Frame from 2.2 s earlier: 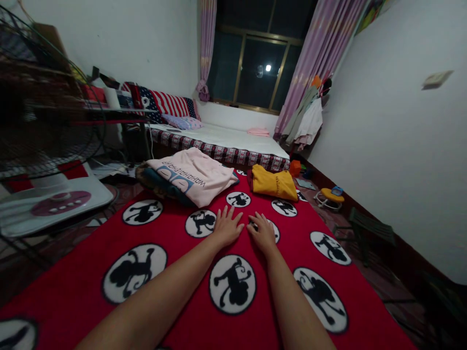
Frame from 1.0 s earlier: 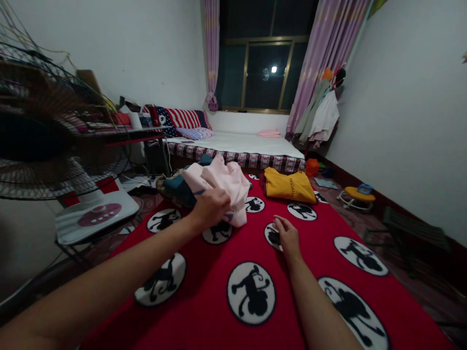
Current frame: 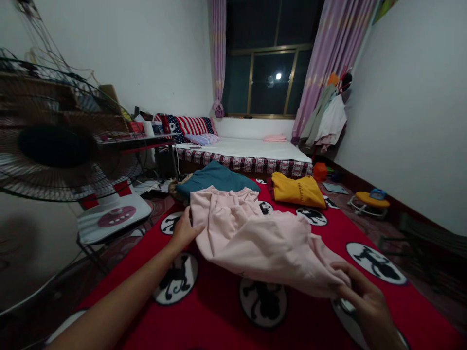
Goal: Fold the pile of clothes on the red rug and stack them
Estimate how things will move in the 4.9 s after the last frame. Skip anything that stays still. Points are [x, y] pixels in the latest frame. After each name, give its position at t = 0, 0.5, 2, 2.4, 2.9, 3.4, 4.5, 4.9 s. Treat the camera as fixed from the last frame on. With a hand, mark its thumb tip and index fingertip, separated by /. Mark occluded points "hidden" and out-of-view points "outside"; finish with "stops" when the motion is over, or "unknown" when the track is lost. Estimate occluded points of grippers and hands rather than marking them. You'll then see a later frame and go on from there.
pale pink sweatshirt: [259, 241] [281, 244] [271, 256] [271, 256] [271, 255] [268, 255] [258, 258] [259, 252]
dark teal garment: [215, 178] [215, 178] [206, 181] [208, 182] [208, 182] [207, 185] stops
left hand: [204, 224]/[196, 206] [269, 281]/[278, 275] [193, 184]/[189, 178] [205, 190]/[193, 178] [202, 201]/[205, 193] [223, 212]/[222, 199] [236, 242]/[226, 223] [223, 243]/[225, 233]

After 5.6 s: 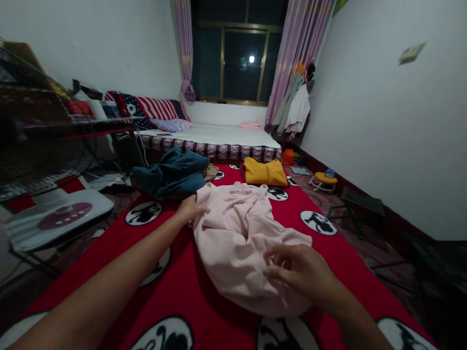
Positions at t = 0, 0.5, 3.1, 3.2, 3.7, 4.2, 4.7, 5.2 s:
pale pink sweatshirt: [244, 245] [246, 246] [237, 254] [237, 253] [236, 251] [243, 239] [242, 236] [238, 239]
left hand: [207, 208]/[203, 200] [215, 215]/[216, 205] [171, 244]/[175, 242] [186, 222]/[188, 213] [202, 212]/[210, 207] [207, 170]/[211, 166] [232, 232]/[231, 219] [208, 262]/[215, 245]
right hand: [263, 266]/[264, 254] [240, 221]/[242, 219] [312, 228]/[313, 229] [294, 207]/[292, 205] [282, 211]/[280, 205] [316, 178]/[331, 169] [279, 231]/[279, 221] [297, 257]/[291, 244]

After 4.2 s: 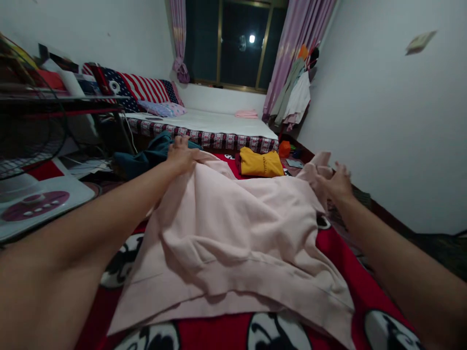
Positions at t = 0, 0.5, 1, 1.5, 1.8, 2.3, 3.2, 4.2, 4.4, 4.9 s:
pale pink sweatshirt: [237, 233] [236, 229] [231, 233] [223, 234] [226, 249] [239, 243] [226, 234] [227, 223] [217, 221] [215, 222]
left hand: [199, 159]/[204, 155] [226, 226]/[225, 211] [198, 258]/[206, 239] [161, 290]/[169, 288] [114, 310]/[127, 319] [239, 211]/[240, 205] [236, 201]/[236, 209] [244, 210]/[240, 217] [242, 212]/[241, 216] [240, 212]/[241, 208]
right hand: [316, 172]/[332, 163] [274, 224]/[274, 214] [292, 252]/[286, 238] [322, 297]/[302, 292] [342, 321]/[321, 316] [279, 206]/[276, 205] [264, 222]/[261, 224] [247, 168]/[245, 163] [223, 173]/[229, 163] [225, 173]/[228, 162]

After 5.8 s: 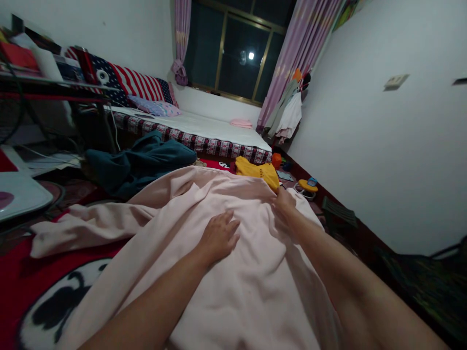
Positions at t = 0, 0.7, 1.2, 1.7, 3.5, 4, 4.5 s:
pale pink sweatshirt: [223, 248] [226, 254] [221, 255] [222, 248] [228, 265] [231, 276] [232, 287]
left hand: [238, 236]/[240, 224] [239, 238]/[242, 223] [233, 232]/[235, 227] [216, 181]/[213, 176] [242, 239]/[237, 220] [235, 268]/[237, 241] [174, 339]/[196, 309]
right hand: [275, 195]/[278, 189] [255, 218]/[257, 207] [260, 219]/[262, 209] [260, 219]/[262, 209] [262, 218]/[263, 207] [274, 258]/[268, 241] [310, 299]/[303, 296]

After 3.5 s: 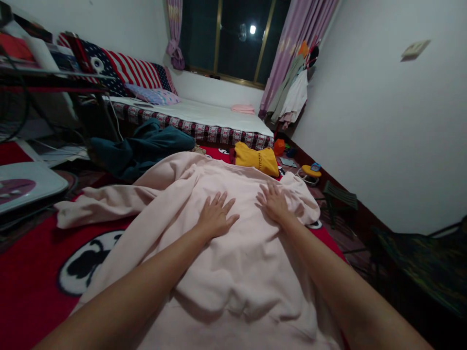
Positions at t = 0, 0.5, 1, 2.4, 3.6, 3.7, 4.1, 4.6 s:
pale pink sweatshirt: [226, 238] [228, 245] [226, 250] [226, 247] [229, 246] stops
left hand: [238, 215]/[234, 199] [230, 238]/[233, 217] [178, 285]/[195, 266] [227, 270]/[229, 276] [227, 280]/[239, 270] [227, 281]/[239, 263] [227, 290]/[240, 265] [203, 240]/[210, 219]
right hand: [258, 198]/[260, 188] [267, 230]/[262, 216] [295, 259]/[289, 257] [283, 238]/[283, 243] [303, 271]/[305, 272] [308, 271]/[309, 271] [283, 237]/[277, 225] [278, 226]/[274, 212]

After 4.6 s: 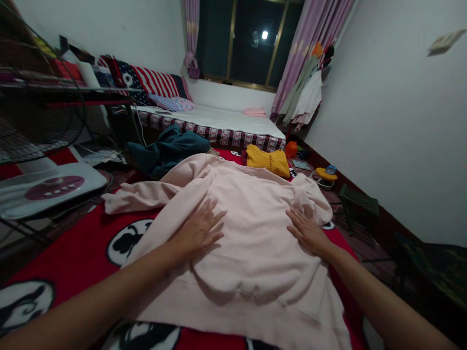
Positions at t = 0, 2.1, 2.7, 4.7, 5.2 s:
pale pink sweatshirt: [241, 238] [231, 233] [246, 236] [259, 232] [253, 218]
right hand: [288, 226]/[285, 212] [253, 224]/[249, 225] [255, 226]/[249, 226] [268, 202]/[264, 204] [235, 175]/[237, 172]

